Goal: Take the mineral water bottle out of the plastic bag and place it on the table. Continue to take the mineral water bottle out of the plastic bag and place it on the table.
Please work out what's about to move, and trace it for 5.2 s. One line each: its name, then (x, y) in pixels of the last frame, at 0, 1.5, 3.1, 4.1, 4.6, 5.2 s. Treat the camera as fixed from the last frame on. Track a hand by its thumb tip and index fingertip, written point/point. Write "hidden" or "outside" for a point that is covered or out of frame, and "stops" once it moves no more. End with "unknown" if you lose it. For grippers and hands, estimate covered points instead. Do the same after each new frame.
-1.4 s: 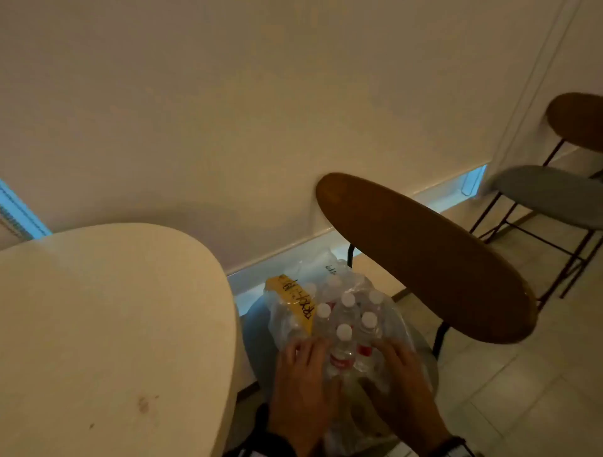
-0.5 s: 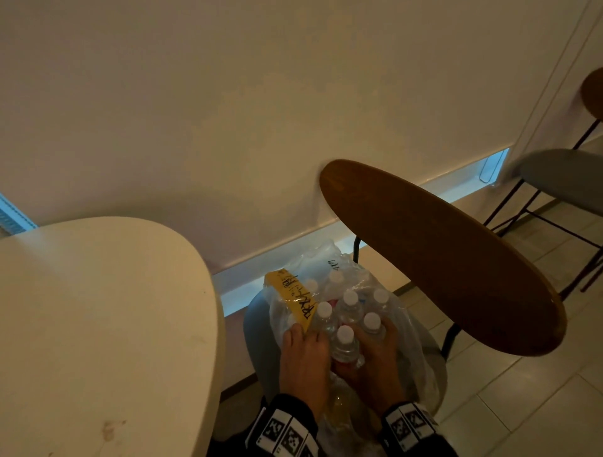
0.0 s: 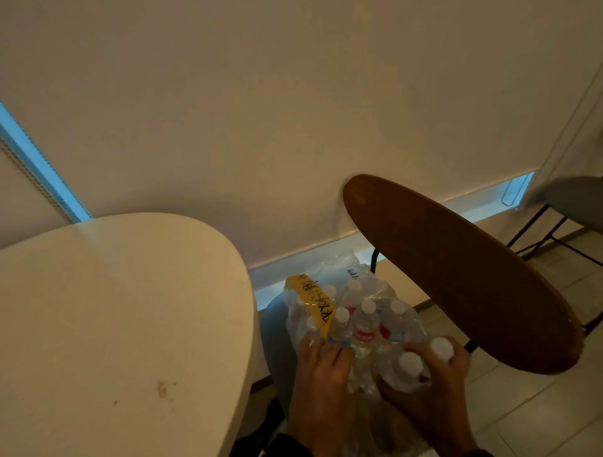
clear water bottle, red-blue label: (394, 322) (394, 322) (394, 322) (399, 345) (405, 351) (432, 312)

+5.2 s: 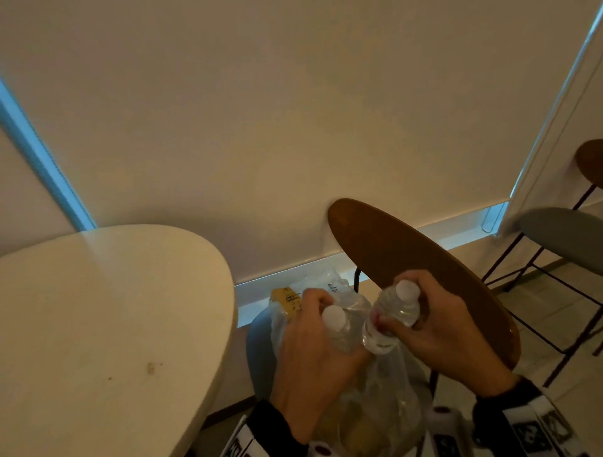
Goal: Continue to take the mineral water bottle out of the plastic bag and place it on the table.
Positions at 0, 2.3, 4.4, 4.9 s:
clear water bottle, red-blue label: (390, 318) hidden hidden outside
clear water bottle, red-blue label: (337, 332) hidden hidden outside
clear water bottle, red-blue label: (321, 336) (321, 336) (343, 334) (79, 332)
clear water bottle, red-blue label: hidden hidden (407, 313) (267, 213)
left hand: (371, 342)/(342, 304) (379, 376)/(380, 361) (354, 340)/(333, 314) (183, 349)/(111, 250)
right hand: (376, 329)/(391, 286) (371, 328)/(368, 315) (398, 318)/(406, 295) (217, 215)/(227, 180)

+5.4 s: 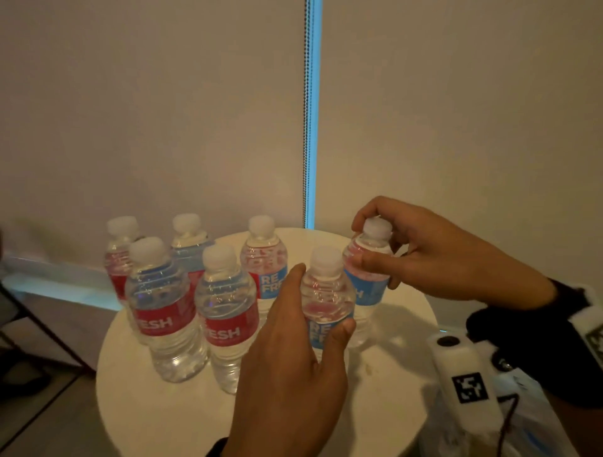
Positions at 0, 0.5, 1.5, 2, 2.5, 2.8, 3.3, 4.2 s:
clear water bottle, red-blue label: (327, 306) (314, 290) (320, 302) stops
clear water bottle, red-blue label: (366, 278) (346, 275) stops
clear water bottle, red-blue label: hidden hidden hidden hidden (522, 443) outside (541, 450) (301, 361)
clear water bottle, red-blue label: hidden hidden hidden (535, 440) outside outside outside (393, 312)
left hand: (352, 322)/(319, 258) (350, 300)/(288, 235) outside (536, 432)/(531, 410) outside/(540, 424) outside/(539, 435) outside/(557, 408) (352, 371)/(343, 300)
right hand: (350, 255)/(356, 234) (328, 253)/(322, 228) outside (517, 446)/(544, 441) outside outside outside (388, 313)/(392, 259)

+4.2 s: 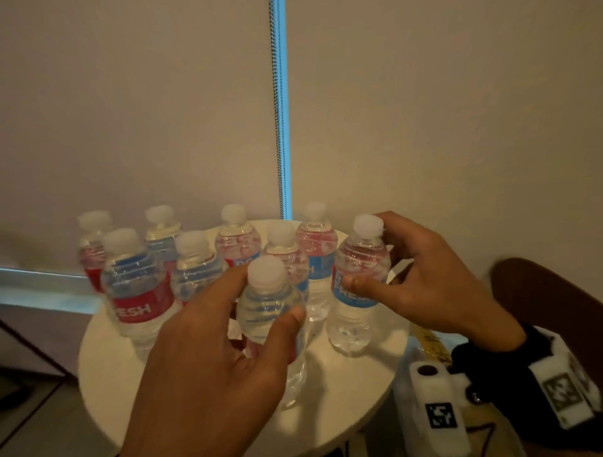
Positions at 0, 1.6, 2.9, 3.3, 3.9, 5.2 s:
clear water bottle, red-blue label: (271, 330) (250, 330) stops
clear water bottle, red-blue label: (358, 285) (346, 290) stops
clear water bottle, red-blue label: hidden hidden hidden (458, 387) (497, 369) (179, 163)
clear water bottle, red-blue label: hidden hidden hidden (495, 413) (580, 367) (231, 145)
left hand: (310, 327)/(302, 268) (487, 429)/(481, 432) unknown
right hand: (349, 283)/(354, 236) (501, 383)/(504, 379) unknown

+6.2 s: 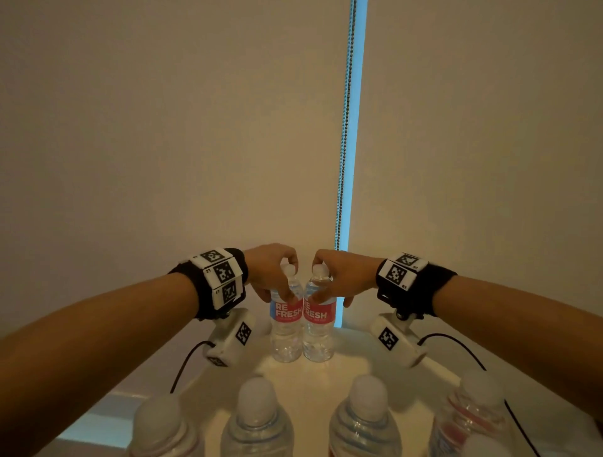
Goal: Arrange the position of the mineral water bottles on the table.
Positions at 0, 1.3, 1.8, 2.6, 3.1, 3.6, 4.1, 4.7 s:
clear water bottle, red-blue label: hidden outside (170, 433) (355, 311) (353, 318) stops
clear water bottle, red-blue label: (486, 440) (486, 440) (486, 416) (410, 320) (390, 319) (392, 319) stops
left hand: (294, 301)/(296, 276) (179, 453)/(208, 386) (175, 371)/(194, 357) (374, 270)/(356, 264) (372, 284)/(353, 274) (372, 283)/(357, 273) (358, 264)/(346, 245) outside/(196, 373)
right hand: (315, 299)/(316, 274) (529, 435)/(454, 377) (498, 381)/(464, 365) (407, 275)/(412, 274) (386, 282)/(390, 281) (387, 283)/(387, 279) (408, 280)/(407, 257) outside/(587, 354)

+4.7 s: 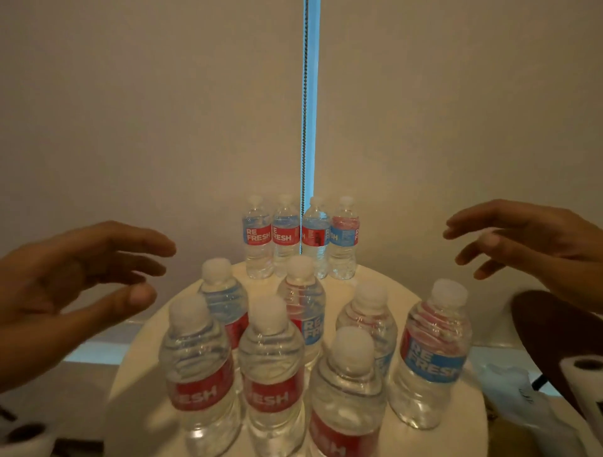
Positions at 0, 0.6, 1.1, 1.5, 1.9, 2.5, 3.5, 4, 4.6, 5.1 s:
clear water bottle, red-blue label: (199, 377) (193, 388) (124, 289) (207, 239) (252, 252) (253, 249) (235, 246) stops
clear water bottle, red-blue label: (224, 306) (224, 306) (224, 306) (224, 306) (224, 306) (224, 306) (224, 306) (220, 332) (298, 255) (320, 253)
clear water bottle, red-blue label: (302, 311) (302, 311) (302, 311) (302, 311) (302, 311) (302, 311) (302, 311) (298, 303) (351, 257) (356, 249)
clear water bottle, red-blue label: (432, 355) (431, 356) (424, 285) (333, 234) (289, 247) (282, 249) (270, 246) stops
left hand: (135, 291)/(166, 245) (217, 426)/(210, 305) (127, 299)/(111, 211) (216, 242)/(209, 188) (262, 247)/(255, 205) (264, 242)/(255, 203) (192, 284)/(207, 219) (228, 337)/(243, 269) (313, 257)/(315, 209) (337, 242)/(331, 209)
right hand: (497, 236)/(448, 221) (444, 396)/(410, 285) (428, 303)/(415, 235) (322, 234)/(329, 195) (277, 243)/(285, 209) (266, 243)/(277, 206) (331, 280)/(292, 248) (313, 315)/(276, 269) (356, 253)/(349, 219) (351, 238)/(358, 215)

